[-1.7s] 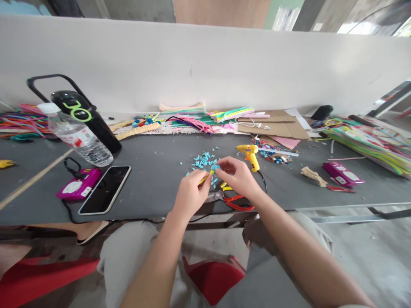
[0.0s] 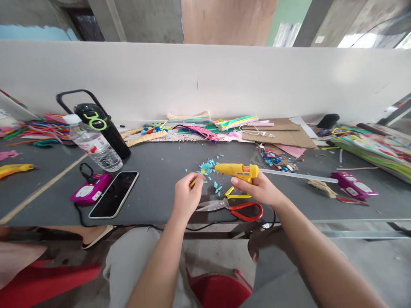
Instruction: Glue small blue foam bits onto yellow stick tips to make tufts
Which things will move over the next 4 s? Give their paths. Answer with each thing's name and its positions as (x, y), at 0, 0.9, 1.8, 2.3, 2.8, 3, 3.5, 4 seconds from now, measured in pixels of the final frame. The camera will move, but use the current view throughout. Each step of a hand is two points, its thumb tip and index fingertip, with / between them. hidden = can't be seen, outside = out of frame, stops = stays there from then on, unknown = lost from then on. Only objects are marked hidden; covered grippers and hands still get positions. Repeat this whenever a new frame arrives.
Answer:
yellow stick with blue tuft: (202, 173) (202, 173) (203, 174) (190, 168) (186, 167) stops
yellow hot glue gun: (240, 171) (236, 173) (236, 172) (260, 158) (255, 160) stops
left hand: (203, 175)/(205, 182) (204, 177)/(205, 182) (204, 178)/(206, 186) (192, 172)/(194, 177) (188, 171)/(190, 175) stops
right hand: (232, 181)/(228, 180) (229, 184)/(223, 177) (230, 182)/(224, 177) (250, 164)/(254, 168) (256, 173)/(272, 178) (245, 182)/(250, 188) (205, 164)/(206, 163) (203, 165)/(205, 165)

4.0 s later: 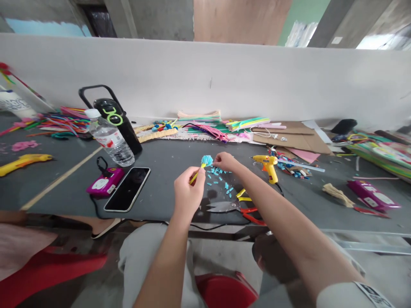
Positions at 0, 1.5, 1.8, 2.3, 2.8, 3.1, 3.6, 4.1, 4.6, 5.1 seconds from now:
yellow stick with blue tuft: (203, 166) (224, 170) (225, 171) (224, 171) (226, 172) (226, 172) (228, 174) (215, 167) (203, 162) (203, 162)
scissors with red and yellow handles: (240, 206) (240, 206) (240, 206) (240, 206) (240, 206) (240, 206) (240, 206) (243, 205) (243, 206) (249, 190)
small blue foam bit: hidden (231, 181) (231, 182) (233, 179) (236, 183) hidden hidden hidden (209, 170) (208, 170)
left hand: (204, 170)/(206, 177) (227, 177)/(227, 185) (228, 176)/(226, 187) (226, 175)/(228, 181) (229, 177)/(229, 182) (228, 176)/(228, 182) (231, 180)/(229, 189) (217, 172)/(216, 181) (205, 167)/(206, 175) (205, 168)/(206, 174)
right hand: (213, 164)/(215, 165) (235, 188)/(232, 182) (234, 187)/(233, 183) (240, 180)/(238, 184) (241, 181)/(242, 185) (238, 182)/(239, 185) (235, 185)/(238, 183) (256, 208)/(250, 200) (263, 211)/(257, 205) (250, 200)/(263, 199)

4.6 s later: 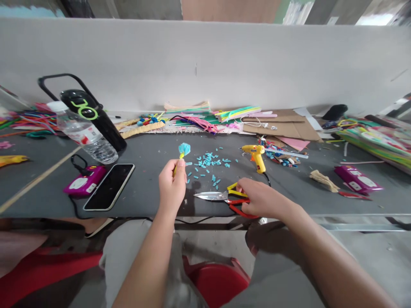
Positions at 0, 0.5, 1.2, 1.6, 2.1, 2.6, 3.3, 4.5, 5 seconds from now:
scissors with red and yellow handles: (231, 198) (236, 182) (229, 182) stops
left hand: (183, 161)/(186, 169) (184, 161)/(187, 168) (189, 164)/(191, 172) (190, 163)/(191, 171) (191, 164)/(193, 170) (192, 163)/(193, 171) (189, 163)/(191, 170) stops
right hand: (247, 202)/(242, 196) (233, 192)/(246, 190) (227, 190)/(240, 192) (228, 190)/(241, 192) (229, 190)/(241, 192) (230, 190)/(243, 192) (230, 190)/(242, 193) (228, 192)/(243, 194) (225, 192)/(240, 193)

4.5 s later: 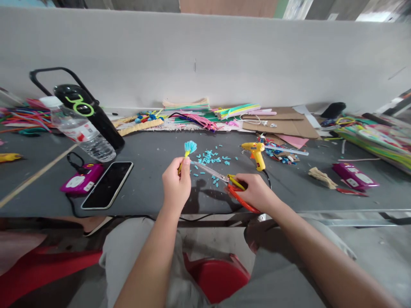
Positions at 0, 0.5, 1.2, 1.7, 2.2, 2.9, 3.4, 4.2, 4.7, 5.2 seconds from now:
left hand: (188, 160)/(191, 169) (189, 160)/(190, 168) (189, 161)/(191, 169) (189, 160)/(191, 169) (189, 161)/(191, 170) (191, 161)/(191, 173) (189, 161)/(190, 174) (188, 161)/(188, 177) stops

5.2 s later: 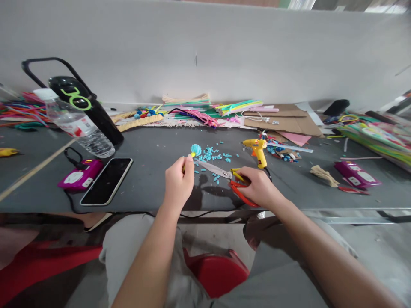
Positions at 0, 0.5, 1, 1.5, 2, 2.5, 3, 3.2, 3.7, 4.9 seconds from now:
yellow stick with blue tuft: (193, 155) (193, 155) (194, 154) (194, 154) (194, 155) (193, 155) (194, 156) (195, 156) (195, 156) (202, 156)
scissors with red and yellow handles: (232, 177) (235, 176) (234, 177) (233, 178) (233, 178) (234, 177) (235, 177) (235, 176) (234, 178) (227, 189)
left hand: (191, 159)/(188, 175) (191, 158)/(188, 176) (193, 158)/(188, 175) (194, 159)/(188, 175) (193, 159)/(189, 175) (191, 158)/(189, 175) (192, 159)/(188, 176) (193, 159)/(188, 176) (193, 159)/(188, 176) (201, 163)/(201, 176)
right hand: (237, 185)/(242, 184) (236, 184)/(246, 184) (237, 185)/(247, 186) (238, 185)/(248, 186) (236, 185)/(247, 186) (237, 185)/(248, 185) (238, 185)/(248, 185) (239, 184)/(248, 185) (240, 184)/(249, 185) (231, 187)/(228, 180)

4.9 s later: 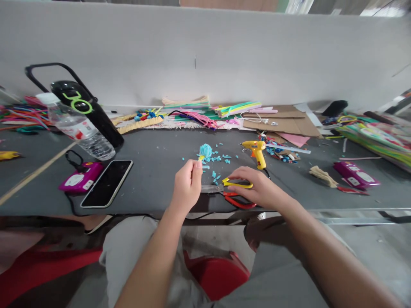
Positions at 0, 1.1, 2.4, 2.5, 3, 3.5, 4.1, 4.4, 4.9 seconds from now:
yellow stick with blue tuft: (202, 157) (213, 164) (220, 174) (220, 174) (221, 176) (220, 174) (221, 173) (220, 172) (226, 176)
left hand: (201, 164)/(200, 178) (212, 171)/(213, 177) (217, 178)/(221, 181) (218, 179)/(221, 181) (219, 180)/(222, 182) (218, 178)/(221, 181) (219, 177)/(222, 180) (218, 176)/(221, 177) (220, 180)/(225, 181)
right hand: (230, 188)/(227, 181) (223, 174)/(225, 178) (229, 173)/(230, 176) (230, 172)/(231, 176) (230, 172)/(231, 175) (233, 170)/(233, 172) (229, 173)/(225, 172) (233, 169)/(231, 168) (231, 182)/(227, 170)

